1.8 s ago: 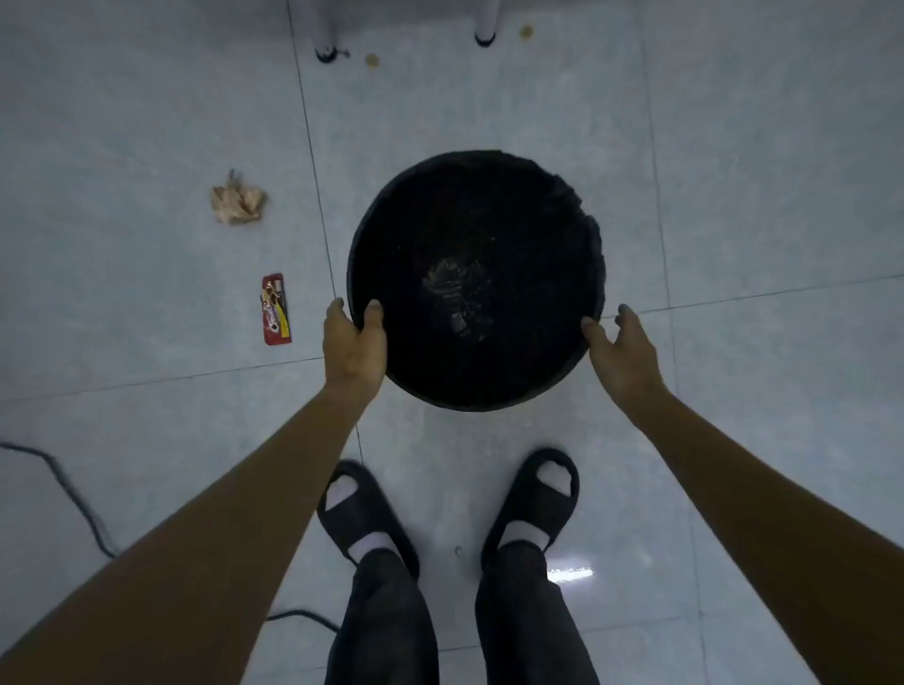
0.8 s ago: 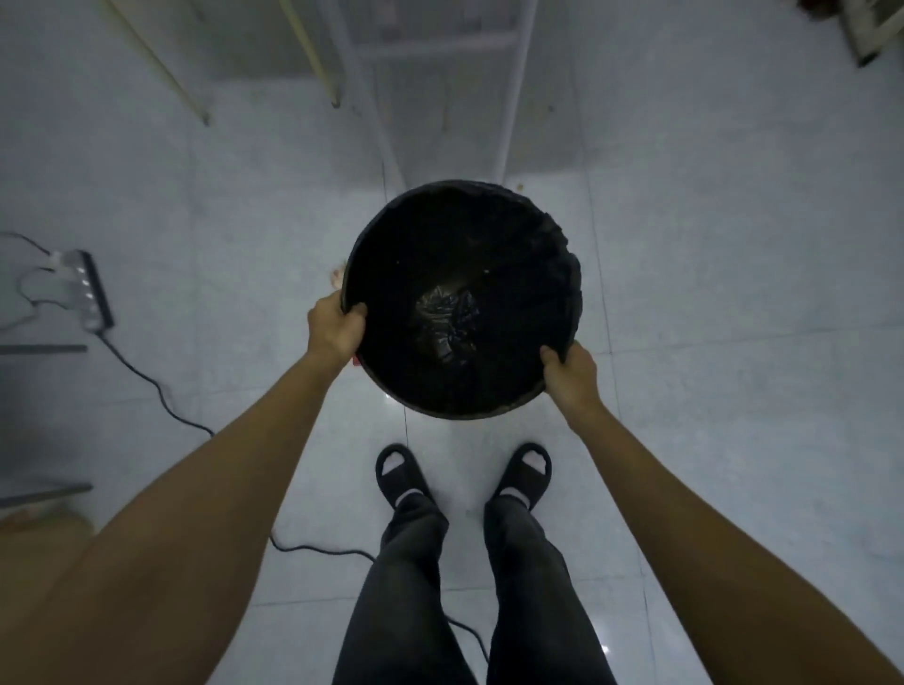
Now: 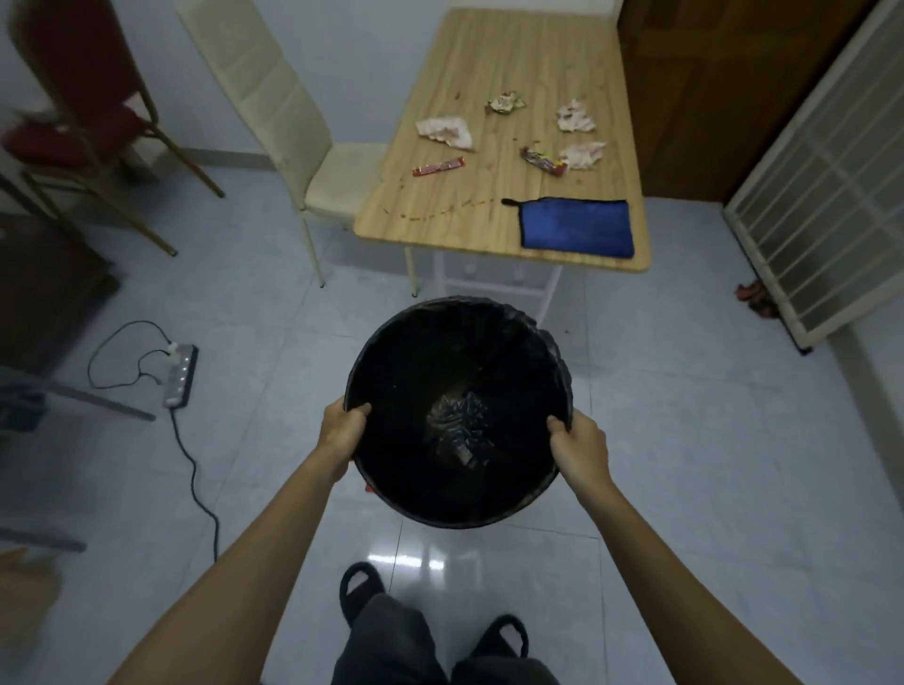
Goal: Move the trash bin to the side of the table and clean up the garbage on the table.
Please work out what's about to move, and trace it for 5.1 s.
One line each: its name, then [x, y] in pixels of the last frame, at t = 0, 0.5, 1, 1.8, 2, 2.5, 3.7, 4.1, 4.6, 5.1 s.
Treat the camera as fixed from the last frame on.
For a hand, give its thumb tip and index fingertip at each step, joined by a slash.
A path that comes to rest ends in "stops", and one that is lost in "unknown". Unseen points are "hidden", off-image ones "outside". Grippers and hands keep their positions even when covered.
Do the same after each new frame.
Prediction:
black trash bin: [459, 412] [336, 356] [267, 304] [317, 207] [325, 208] [330, 199] [325, 174] [353, 166] [358, 168] [359, 171]
flat stained white tissue: [445, 131] [445, 131] [445, 131] [445, 131] [440, 127] [437, 144] [376, 313] stops
thin red wrapper: [438, 167] [438, 167] [438, 167] [438, 167] [434, 162] [453, 172] [346, 261] stops
red and yellow snack wrapper: [542, 161] [542, 161] [542, 161] [542, 161] [542, 161] [542, 161] [542, 161] [546, 169] [584, 164] [587, 194]
crumpled pink-stained tissue: [582, 154] [582, 154] [582, 154] [582, 154] [582, 154] [582, 154] [582, 154] [582, 154] [601, 151] [600, 202]
left hand: [367, 406]/[377, 390] [257, 361]/[267, 352] [184, 303]/[198, 297] [263, 213]/[266, 215] [272, 209]/[274, 212] [276, 196]/[280, 201] [273, 161]/[283, 163] [308, 159]/[314, 162] [323, 164]/[326, 168] [324, 166]/[327, 169]
right hand: [557, 416]/[544, 413] [420, 354]/[414, 357] [353, 284]/[358, 281] [432, 145]/[443, 124] [433, 140]/[446, 120] [435, 136]/[435, 136] [395, 124]/[400, 122] [515, 156]/[534, 137] [561, 138]/[580, 131] [550, 159]/[563, 162]

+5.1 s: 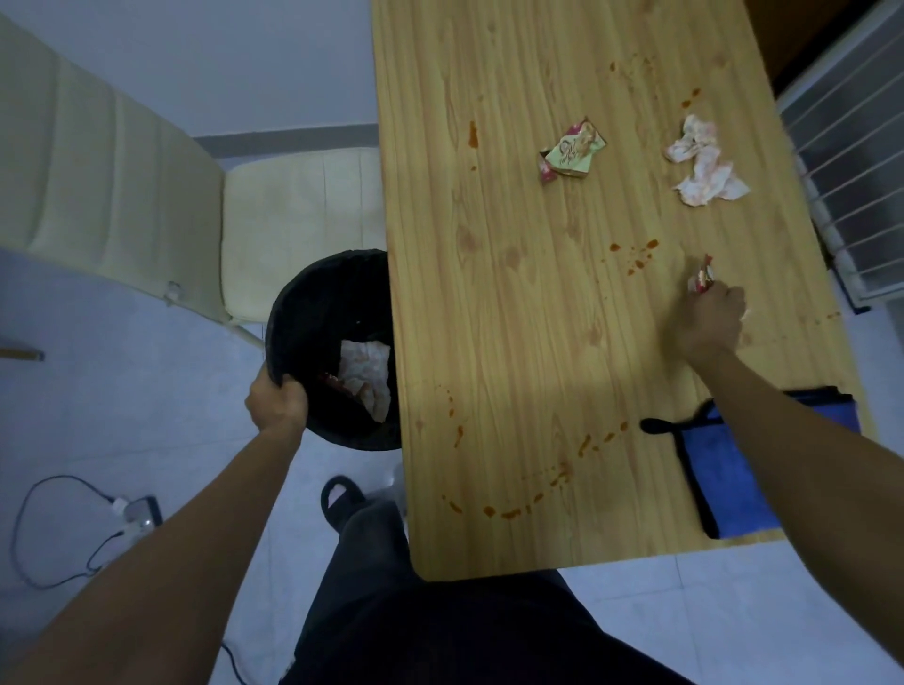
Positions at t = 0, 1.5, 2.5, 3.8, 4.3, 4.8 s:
black trash bin: [342, 350] [319, 290] [330, 233] [330, 243] [331, 250] [336, 255]
red and yellow snack wrapper: [703, 277] [370, 314] stops
crumpled pink-stained tissue: [737, 305] [355, 291] stops
crumpled green wrapper: [572, 151] [572, 151] [591, 201] [633, 210] [633, 217] [604, 214]
twisted white tissue: [705, 162] [705, 162] [705, 162] [646, 164] [639, 168] [607, 175]
left hand: [283, 381]/[284, 366] [247, 327]/[248, 312] [264, 246]/[265, 235] [268, 258]/[263, 257] [271, 268]/[268, 267] [270, 272]/[271, 261]
right hand: [696, 301]/[713, 296] [528, 217]/[545, 207] [597, 190]/[598, 185] [636, 167]/[655, 169] [637, 182]/[660, 153] [617, 164]/[624, 183]

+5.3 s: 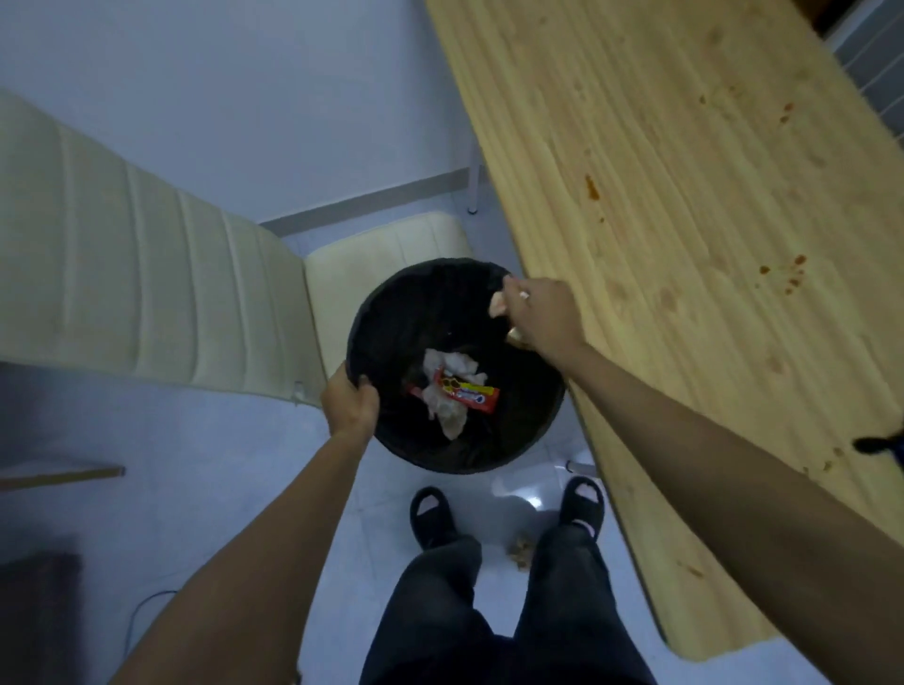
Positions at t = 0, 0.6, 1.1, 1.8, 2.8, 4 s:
black trash bin: [456, 366] [475, 496] outside outside [707, 682] [713, 662]
twisted white tissue: [500, 302] [671, 633] stops
red and yellow snack wrapper: hidden hidden hidden hidden outside [586, 648]
left hand: [359, 379]/[362, 372] [385, 448]/[400, 434] [533, 612]/[539, 609] outside [681, 618]/[675, 610] [587, 635]/[587, 635]
right hand: [508, 275]/[502, 306] [504, 495]/[505, 490] outside outside outside outside

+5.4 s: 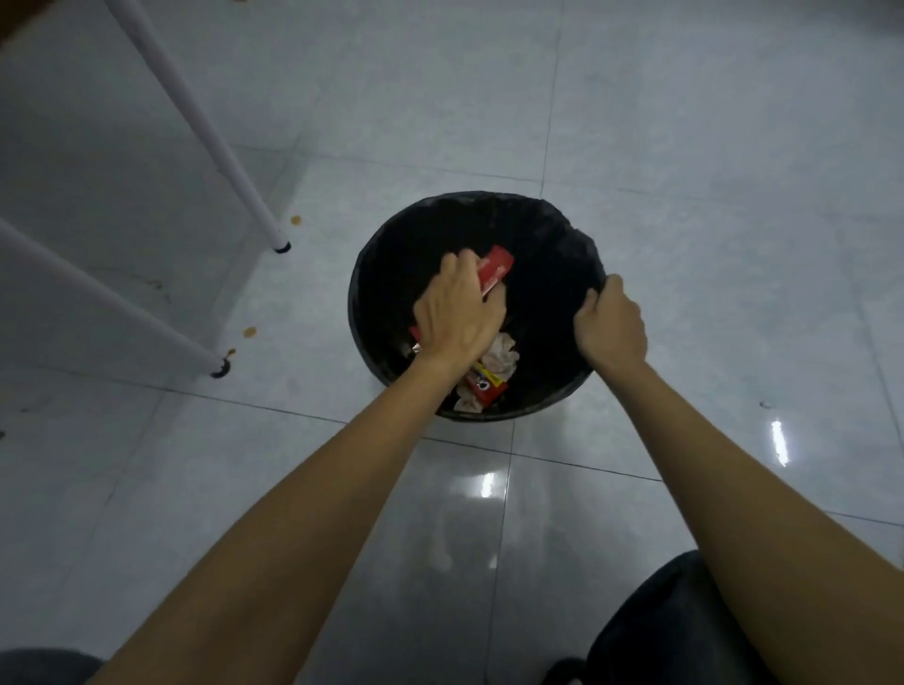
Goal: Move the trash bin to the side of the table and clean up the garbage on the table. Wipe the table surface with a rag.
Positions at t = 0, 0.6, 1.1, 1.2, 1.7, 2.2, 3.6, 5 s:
black trash bin: [477, 305] [486, 310] [561, 313] [588, 316] [613, 315] [614, 270] stops
red and yellow snack wrapper: [480, 280] [564, 367] [564, 367] [564, 367] [564, 367] [564, 367] [564, 367] hidden
left hand: [497, 271]/[479, 269] [410, 288]/[390, 240] [450, 288]/[448, 269] [479, 285]/[479, 267] [509, 276]/[508, 263] [570, 166]/[504, 178] unknown
right hand: [597, 287]/[603, 293] [598, 294]/[603, 300] [695, 313]/[700, 318] [728, 320]/[730, 324] [753, 326]/[756, 329] [833, 247]/[868, 244] unknown

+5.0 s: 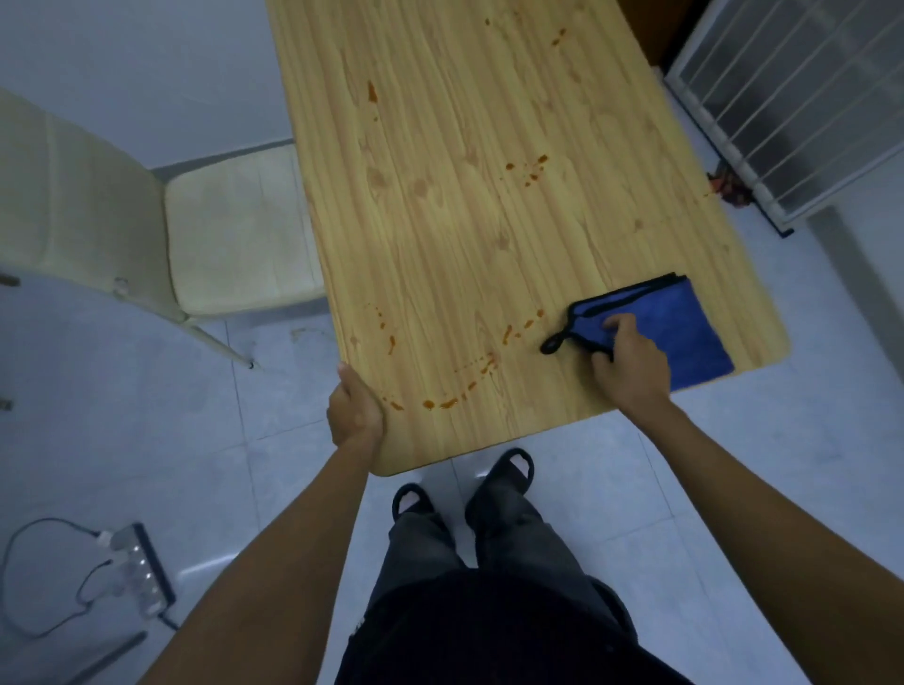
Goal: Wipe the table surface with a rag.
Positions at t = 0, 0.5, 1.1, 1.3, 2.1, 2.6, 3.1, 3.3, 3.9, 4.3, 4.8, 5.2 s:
blue rag with black trim: [654, 332] [664, 332] [587, 327] [512, 320] [419, 414] [402, 355] [397, 374] [377, 327] [363, 318] [463, 316] [476, 391] [566, 331]
left hand: [336, 364]/[354, 379] [337, 365]/[345, 376] [340, 369]/[370, 380] [341, 378]/[376, 393] [341, 388]/[376, 399] [341, 389]/[373, 417] [321, 352]/[362, 364] [326, 340]/[364, 358] [324, 344]/[360, 360] [326, 344]/[363, 369] [337, 340]/[330, 344] [436, 285]/[408, 256]
right hand: [604, 350]/[612, 324] [695, 337]/[726, 309] [560, 339]/[602, 306] [495, 335]/[527, 291] [432, 438]/[415, 390] [410, 373]/[404, 327] [405, 390]/[404, 347] [386, 345]/[386, 303] [374, 342]/[364, 301] [459, 334]/[470, 290] [480, 412]/[476, 367] [548, 354]/[565, 318]

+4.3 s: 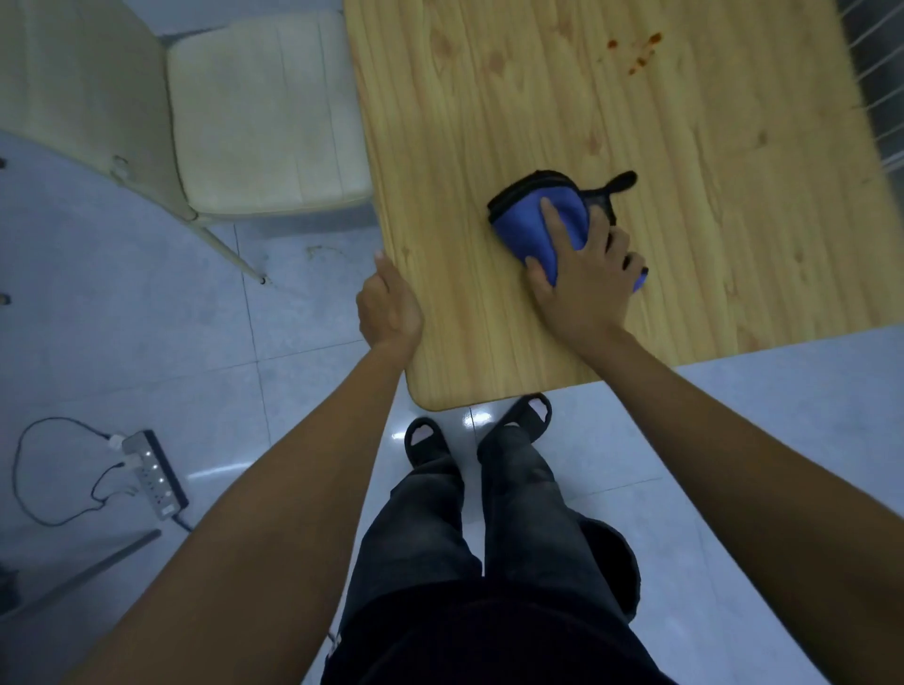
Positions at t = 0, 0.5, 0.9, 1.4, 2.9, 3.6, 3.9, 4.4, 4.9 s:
blue rag with black trim: [555, 229] [561, 320] [664, 267] [792, 119] [628, 9] [649, 43] [552, 117] outside outside
left hand: [373, 253]/[413, 287] [386, 249]/[375, 254] [509, 192]/[476, 152] [541, 95]/[499, 57] [516, 87]/[498, 54] [478, 115]/[452, 78] [417, 101]/[411, 82] [360, 69]/[374, 121] outside/[364, 31]
right hand: [534, 255]/[553, 201] [550, 349]/[551, 296] [636, 288]/[663, 247] [764, 139]/[800, 98] [614, 31]/outside [633, 52]/[648, 11] [541, 142]/[532, 101] [500, 13]/outside [485, 9]/outside

